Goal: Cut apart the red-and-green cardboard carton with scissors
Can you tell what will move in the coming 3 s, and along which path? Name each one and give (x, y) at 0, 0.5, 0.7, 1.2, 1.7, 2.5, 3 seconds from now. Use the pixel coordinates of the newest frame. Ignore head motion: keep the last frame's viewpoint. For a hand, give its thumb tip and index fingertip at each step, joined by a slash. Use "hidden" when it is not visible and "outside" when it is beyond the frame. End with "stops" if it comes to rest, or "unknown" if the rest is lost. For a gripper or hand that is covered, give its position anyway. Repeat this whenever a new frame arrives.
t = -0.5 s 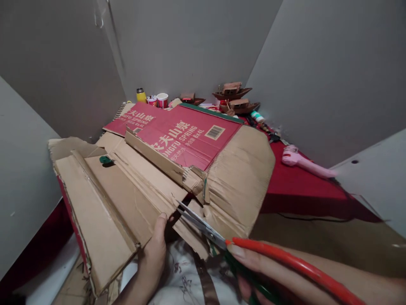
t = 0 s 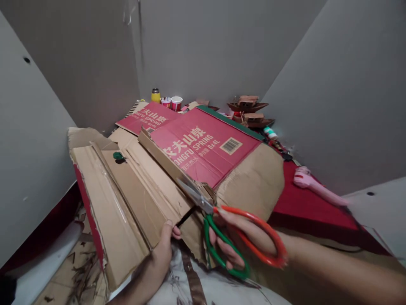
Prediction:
scissors with red and green handles: (222, 222) (245, 250) (248, 249) (246, 254) (215, 252) (209, 247) (210, 245)
green and brown cardboard piece: (124, 203) (116, 197) (116, 197) (116, 199) (113, 199) (117, 206) (114, 208)
left hand: (167, 219)/(175, 236) (169, 218)/(176, 234) (164, 215)/(173, 237) (167, 216)/(176, 237) (168, 216)/(179, 237) (172, 214)/(182, 239) (174, 219)/(183, 248)
right hand: (215, 208)/(212, 243) (237, 238)/(250, 286) (238, 240)/(253, 285) (230, 242)/(245, 289) (205, 240)/(210, 275) (198, 240)/(210, 272) (195, 228)/(204, 259)

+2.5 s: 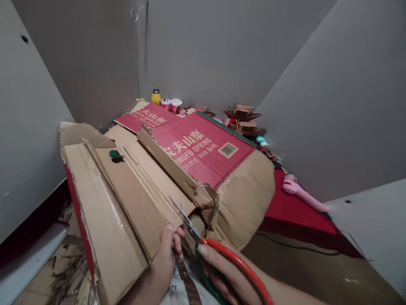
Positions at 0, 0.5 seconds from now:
left hand: (173, 218)/(181, 244) (175, 224)/(182, 253)
right hand: (198, 245)/(208, 279) (196, 233)/(203, 265)

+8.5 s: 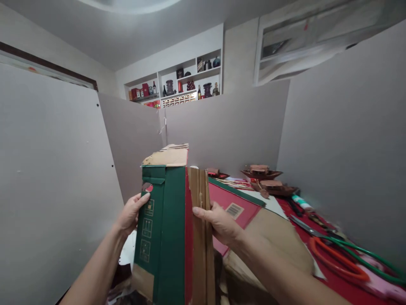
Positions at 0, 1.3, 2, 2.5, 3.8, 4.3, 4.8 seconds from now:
green and brown cardboard piece: (171, 229) (162, 198) (171, 224) (199, 235) (179, 258) (194, 154) (181, 167)
left hand: (152, 194)/(155, 197) (149, 181)/(149, 184) (163, 175)/(158, 174) (197, 187)/(191, 184) (190, 180)/(186, 194) (147, 166)/(147, 160) (182, 192)/(182, 189)
right hand: (192, 208)/(188, 197) (172, 205)/(176, 195) (206, 186)/(196, 181) unknown

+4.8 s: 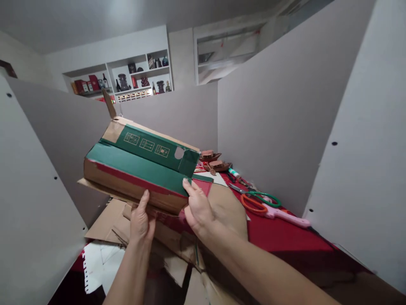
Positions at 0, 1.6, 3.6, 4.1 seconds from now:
scissors with red and green handles: (254, 199) (254, 199) hidden (260, 165)
green and brown cardboard piece: (143, 165) (174, 157) (151, 162) (155, 168)
left hand: (146, 190)/(147, 187) (173, 194)/(169, 200) (144, 188)/(148, 179) (147, 192)/(153, 184)
right hand: (185, 176)/(177, 173) (194, 186)/(191, 185) unknown

